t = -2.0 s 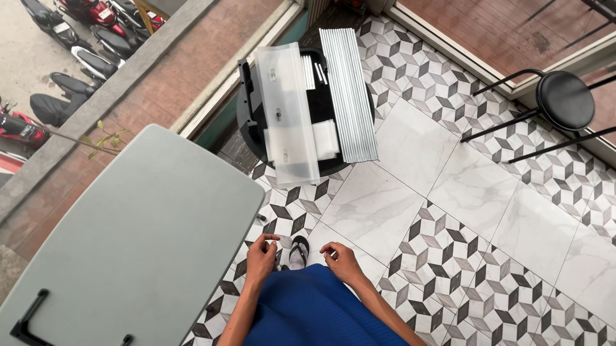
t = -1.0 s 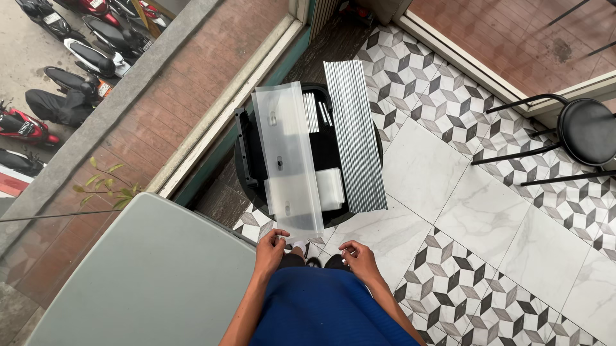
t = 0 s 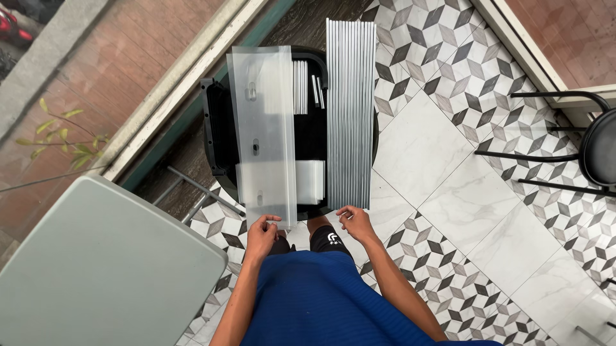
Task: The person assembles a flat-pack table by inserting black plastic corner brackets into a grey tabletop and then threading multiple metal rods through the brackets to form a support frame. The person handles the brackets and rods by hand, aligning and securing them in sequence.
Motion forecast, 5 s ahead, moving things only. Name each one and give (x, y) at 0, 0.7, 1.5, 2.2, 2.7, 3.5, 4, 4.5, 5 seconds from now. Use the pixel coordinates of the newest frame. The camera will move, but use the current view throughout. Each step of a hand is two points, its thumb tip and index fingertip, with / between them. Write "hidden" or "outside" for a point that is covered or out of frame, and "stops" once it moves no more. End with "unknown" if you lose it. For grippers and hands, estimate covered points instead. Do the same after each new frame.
black plastic side bracket: (209, 127) (209, 127) (226, 118) (229, 140) (181, 125) (225, 143) (251, 169) (258, 166) (256, 171)
short metal tube with black cap: (315, 89) (315, 89) (324, 101) (310, 183) (265, 250) (254, 304) (263, 305) (272, 284) (295, 224)
left hand: (274, 225)/(279, 221) (240, 169)/(238, 163) (233, 149)/(225, 141) (246, 170)/(235, 149) (210, 190)/(202, 151) (234, 213)/(227, 170) (246, 217)/(245, 180) (257, 209)/(261, 182) (262, 196)/(266, 185)
right hand: (342, 218)/(338, 216) (331, 119)/(335, 117) (329, 120)/(335, 122) (320, 196)/(319, 199) (289, 243)/(286, 245) (292, 276)/(293, 286) (287, 278)/(287, 285) (282, 272)/(281, 271) (335, 135)/(333, 135)

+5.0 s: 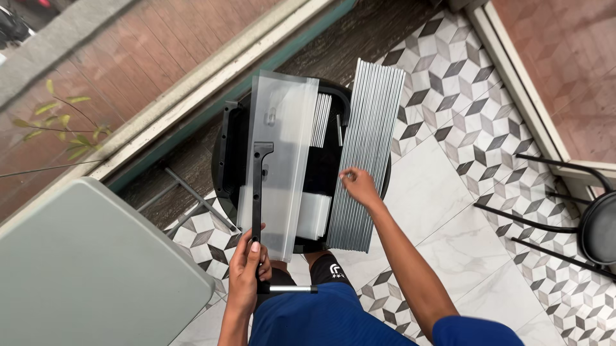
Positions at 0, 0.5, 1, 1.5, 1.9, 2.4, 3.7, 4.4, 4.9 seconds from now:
black plastic side bracket: (257, 213) (272, 211) (275, 214) (288, 239) (252, 306) (202, 328) outside outside outside
short metal tube with black cap: (292, 288) (303, 272) (305, 288) (294, 330) outside outside outside outside outside
short metal tube with black cap: (339, 130) (333, 130) (325, 136) (340, 185) (302, 270) (271, 295) (264, 330) (268, 333) outside
left hand: (258, 241)/(264, 226) (274, 236)/(279, 226) (271, 239)/(283, 229) (277, 267)/(297, 253) (258, 265)/(277, 233) (221, 283)/(249, 262) (209, 280)/(225, 274) (230, 287)/(237, 283) (228, 327)/(232, 300)
right hand: (342, 176)/(339, 175) (334, 144)/(339, 143) (326, 144)/(325, 145) (313, 192)/(309, 171) (268, 272)/(262, 243) (272, 291)/(263, 273) (345, 288)/(268, 262) (331, 280)/(288, 283) (281, 312)/(260, 330)

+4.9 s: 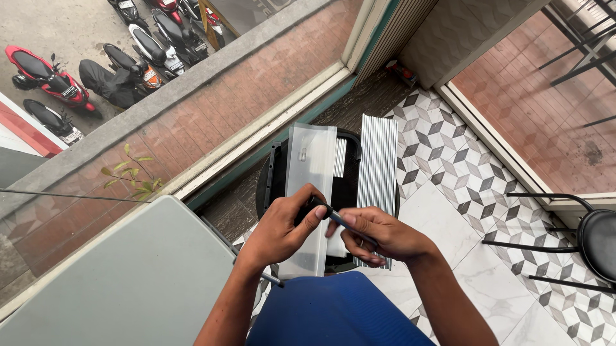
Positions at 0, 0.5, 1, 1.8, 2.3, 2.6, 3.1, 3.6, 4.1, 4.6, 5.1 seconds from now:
black plastic side bracket: (277, 238) (276, 246) (278, 250) (284, 204) (300, 280) (296, 345) outside outside (202, 297) (203, 256) (207, 256)
short metal tube with black cap: (270, 278) (262, 309) (269, 315) (274, 292) outside outside outside outside outside (217, 310) (220, 310)
short metal tube with black cap: (352, 228) (350, 231) (350, 227) (340, 181) (337, 221) (331, 301) (287, 335) (197, 324) (138, 299) (147, 250) (152, 250)
left hand: (324, 209)/(317, 211) (343, 219)/(332, 217) (344, 217)/(335, 214) (264, 238)/(267, 235) (306, 316)/(294, 298) outside outside outside outside (212, 342)/(203, 321) (210, 341)/(205, 321)
right hand: (351, 215)/(335, 238) (350, 235)/(343, 248) (351, 231)/(347, 246) (397, 211)/(385, 204) (359, 250)/(347, 242) (339, 247)/(330, 240) (281, 324)/(265, 301) (213, 339)/(195, 319) (212, 309)/(214, 305) (207, 272)/(212, 261) (227, 270)/(224, 263)

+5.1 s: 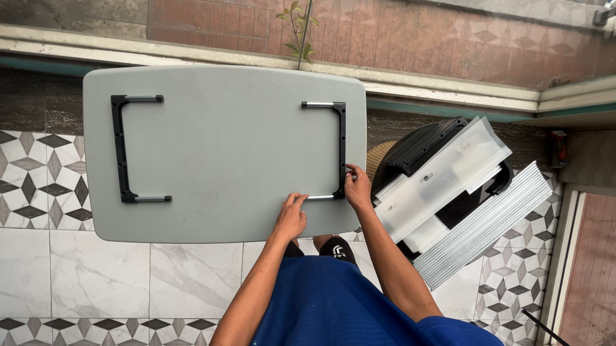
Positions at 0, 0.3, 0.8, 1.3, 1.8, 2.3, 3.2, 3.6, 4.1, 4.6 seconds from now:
long metal rod: hidden hidden hidden hidden hidden hidden (549, 244) (544, 195) (347, 214) (274, 223)
left hand: (302, 213)/(306, 196) (297, 212)/(306, 196) (350, 247)/(356, 249) (402, 272)/(403, 274) (440, 277)/(440, 279) (430, 270)/(431, 272) (415, 294)/(418, 292) (394, 312)/(398, 306) (298, 329)/(306, 317) (196, 269)/(199, 258)
right hand: (349, 173)/(348, 165) (361, 193)/(361, 185) (384, 261)/(382, 255) (428, 301)/(425, 294) (448, 274)/(445, 271) (446, 266)/(444, 264) (473, 298)/(468, 293) (415, 303)/(414, 282) (313, 303)/(304, 271) (185, 267)/(211, 290)

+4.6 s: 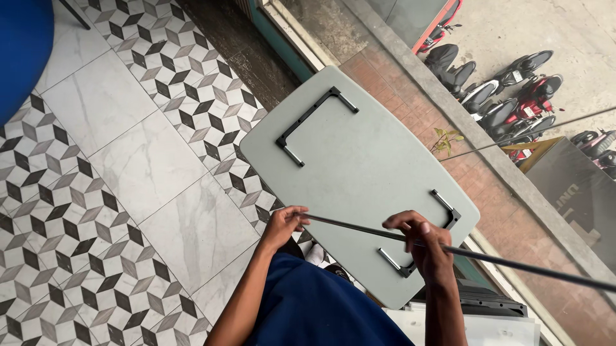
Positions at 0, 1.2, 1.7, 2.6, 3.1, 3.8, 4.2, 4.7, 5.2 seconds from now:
black plastic side bracket with two legs: (306, 114) (326, 101) (323, 95) (317, 58) (317, 25) (347, 9) (354, 15) (359, 40) (358, 59)
long metal rod: (448, 249) (387, 154) (343, 153) (361, 146) (419, 47) (336, 147) (345, 150) (344, 167) (342, 177)
left hand: (300, 216)/(307, 210) (304, 126)/(295, 114) (306, 111)/(305, 110) (285, 72)/(290, 75) (275, 56)/(286, 50) (283, 40)/(299, 42) (288, 43)/(303, 44) (298, 47)/(310, 55) (306, 57)/(312, 66)
right hand: (427, 223)/(411, 250) (340, 119)/(337, 125) (327, 129)/(329, 113) (385, 71)/(379, 63) outside (340, 152)/(332, 149) (348, 156)/(340, 153) (347, 172)/(340, 173) (340, 181)/(336, 177)

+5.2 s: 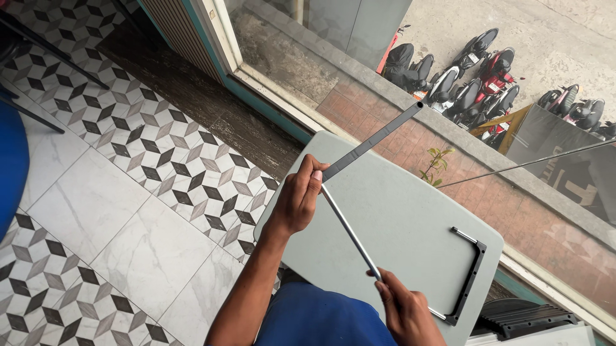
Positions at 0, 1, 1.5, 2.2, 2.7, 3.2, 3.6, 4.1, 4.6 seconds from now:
black plastic side bracket with two legs: (364, 148) (345, 169) (350, 170) (313, 173) (314, 165) (318, 157) (341, 162) (369, 173) (370, 173)
long metal rod: (377, 275) (400, 287) (397, 295) (424, 285) (382, 262) (387, 264) (395, 261) (386, 256) (381, 253)
left hand: (317, 170)/(323, 174) (325, 166)/(331, 191) (327, 168)/(332, 193) (308, 185)/(312, 192) (307, 175)/(308, 183) (312, 169)/(310, 155) (433, 291)/(446, 282) (453, 292)/(454, 290) (446, 291)/(447, 289)
right hand: (378, 283)/(370, 273) (383, 285)/(399, 302) (380, 291)/(398, 315) (367, 265)/(372, 263) (395, 278)/(394, 270) (426, 300)/(431, 296) (438, 299)/(452, 287) (449, 313)/(456, 311) (429, 288)/(441, 294)

